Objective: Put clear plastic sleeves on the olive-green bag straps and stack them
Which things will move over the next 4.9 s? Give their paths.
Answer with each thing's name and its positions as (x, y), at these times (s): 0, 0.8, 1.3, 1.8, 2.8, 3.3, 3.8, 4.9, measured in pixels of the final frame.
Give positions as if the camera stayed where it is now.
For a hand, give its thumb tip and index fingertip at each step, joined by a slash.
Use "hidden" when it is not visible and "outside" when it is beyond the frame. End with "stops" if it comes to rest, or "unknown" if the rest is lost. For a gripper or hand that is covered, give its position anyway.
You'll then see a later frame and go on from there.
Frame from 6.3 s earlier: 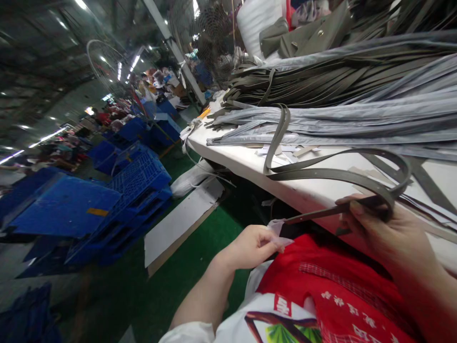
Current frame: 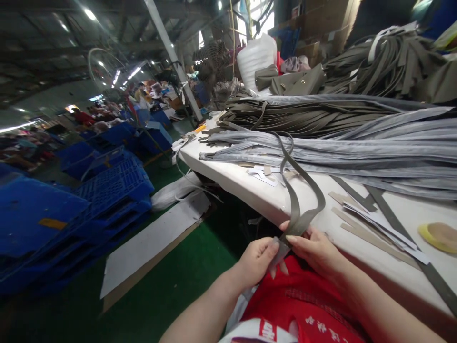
pair of olive-green straps: (303, 195) (293, 159) (292, 163) (286, 165) (338, 146) (303, 160) (323, 149) (322, 151)
clear plastic sleeve: (278, 252) (266, 223) (266, 205) (265, 211) (273, 225) (277, 206) (278, 203) (288, 186)
left hand: (277, 243)/(285, 252) (261, 215)/(272, 231) (261, 202)/(264, 217) (258, 206)/(264, 220) (269, 213)/(273, 231) (273, 197)/(276, 217) (274, 191)/(278, 210) (291, 166)/(290, 187)
right hand: (289, 237)/(282, 229) (283, 168)/(280, 198) (276, 179)/(285, 200) (265, 194)/(279, 211) (332, 140)/(325, 166) (296, 161)/(287, 179) (288, 162)/(273, 179) (294, 156)/(273, 170)

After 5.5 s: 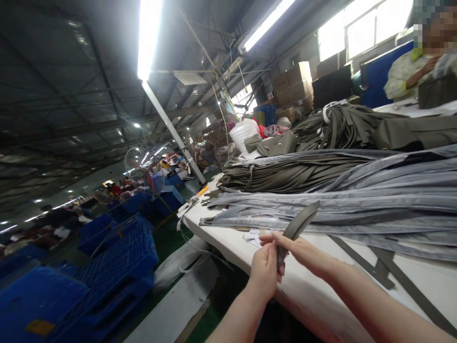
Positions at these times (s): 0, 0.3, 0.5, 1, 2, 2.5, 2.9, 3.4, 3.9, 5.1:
pair of olive-green straps: (298, 223) (292, 186) (294, 166) (317, 140) (329, 150) (291, 176) (281, 220) (320, 228) (343, 199) (295, 207)
clear plastic sleeve: (279, 266) (257, 285) (260, 272) (275, 245) (278, 247) (274, 242) (281, 225) (320, 228) (343, 199) (295, 207)
left hand: (272, 241)/(281, 261) (266, 214)/(278, 233) (268, 198)/(281, 217) (295, 153)/(300, 181) (317, 136)/(328, 164) (290, 122)/(302, 151) (274, 179)/(284, 190) (198, 181)/(202, 182) unknown
right hand: (274, 228)/(262, 235) (268, 193)/(257, 212) (266, 178)/(259, 195) (289, 143)/(274, 166) (327, 105)/(327, 113) (296, 169)/(284, 167) (254, 203)/(257, 213) unknown

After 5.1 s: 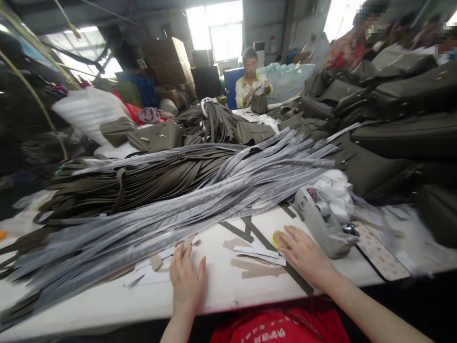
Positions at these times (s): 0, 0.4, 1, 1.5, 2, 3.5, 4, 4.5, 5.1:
clear plastic sleeve: hidden hidden hidden hidden hidden (358, 261) outside hidden outside
left hand: (201, 258)/(191, 249) (201, 258)/(192, 248) (202, 258)/(196, 249) (202, 258)/(195, 251) (202, 258)/(197, 252) outside unknown
right hand: (286, 248)/(281, 234) (356, 206)/(355, 206) (345, 213)/(344, 214) (342, 210)/(342, 213) (341, 209)/(342, 212) (344, 192)/(333, 193) unknown

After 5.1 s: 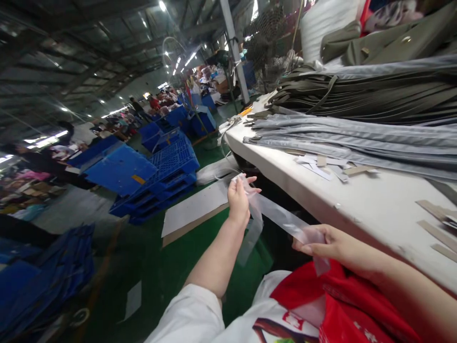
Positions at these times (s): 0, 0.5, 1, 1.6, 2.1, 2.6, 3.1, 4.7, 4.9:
clear plastic sleeve: (275, 213) (294, 222) (293, 213) (289, 229) (353, 257) (354, 238) (345, 235) (371, 190) hidden
left hand: (242, 174)/(248, 176) (285, 184)/(289, 186) (251, 170)/(254, 171) (248, 189)/(249, 192) (331, 255)/(361, 240) (362, 236)/(361, 247) unknown
right hand: (301, 249)/(299, 250) (298, 247)/(289, 227) (319, 240)/(314, 245) (324, 255)/(335, 266) (336, 241)/(347, 257) (371, 235)/(361, 234) (373, 236)/(375, 249) (415, 171)/(413, 172) (450, 114)/(441, 109)

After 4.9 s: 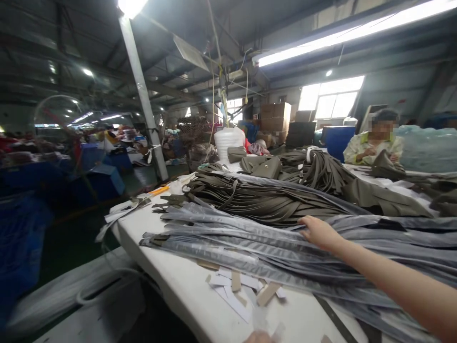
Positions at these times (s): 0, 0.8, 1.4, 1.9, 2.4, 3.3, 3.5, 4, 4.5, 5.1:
clear plastic sleeve: hidden hidden (248, 300) outside hidden hidden hidden hidden hidden outside
pair of olive-green straps: (296, 225) (301, 232) (413, 297) outside hidden hidden hidden outside outside hidden
right hand: (302, 231)/(297, 225) (306, 240)/(306, 239) outside unknown

